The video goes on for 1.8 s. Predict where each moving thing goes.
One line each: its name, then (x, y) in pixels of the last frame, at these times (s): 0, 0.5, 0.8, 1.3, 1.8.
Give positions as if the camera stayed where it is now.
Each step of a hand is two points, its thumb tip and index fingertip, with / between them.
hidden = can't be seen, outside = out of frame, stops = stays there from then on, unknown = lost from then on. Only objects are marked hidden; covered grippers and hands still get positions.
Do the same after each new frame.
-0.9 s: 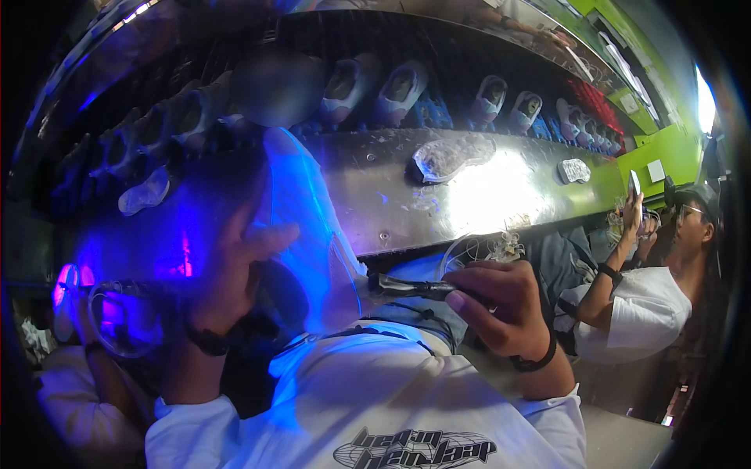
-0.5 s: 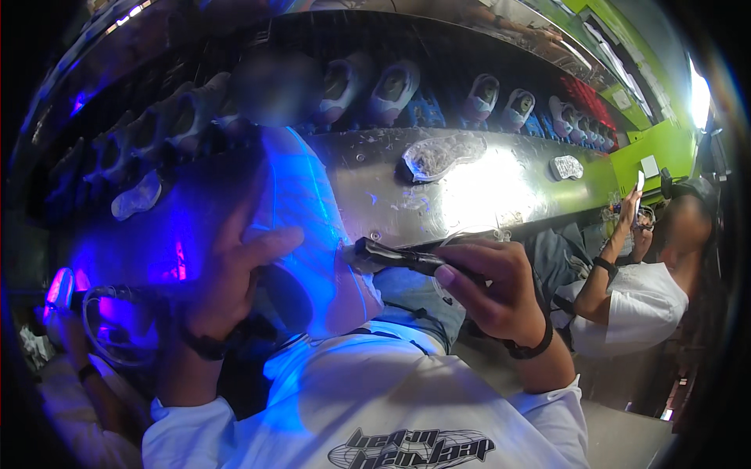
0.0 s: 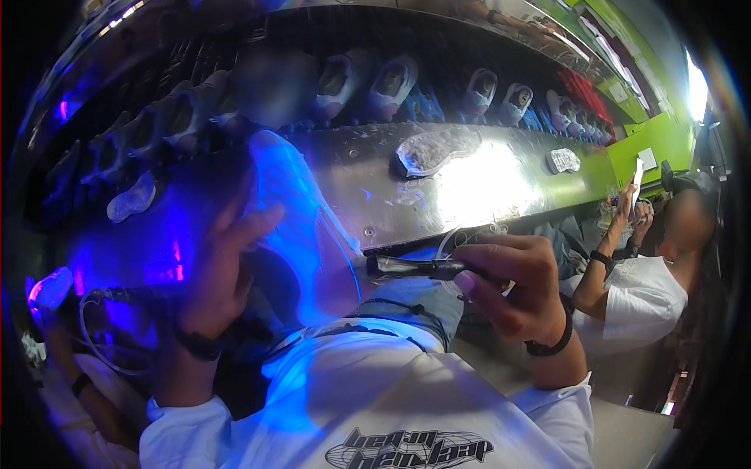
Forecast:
white sneaker upper: (300, 232) (316, 244) (308, 237) (315, 239) (330, 244)
black-handled glue brush: (420, 269) (434, 237) (437, 210) (440, 207) (437, 227)
left hand: (272, 214)/(277, 174) (292, 252)/(289, 203) (286, 251)/(307, 248) (291, 261)/(334, 283) (312, 262)/(354, 290)
right hand: (462, 281)/(461, 262) (495, 249)/(490, 220) (493, 225)/(493, 194) (484, 223)/(478, 190) (463, 239)/(457, 221)

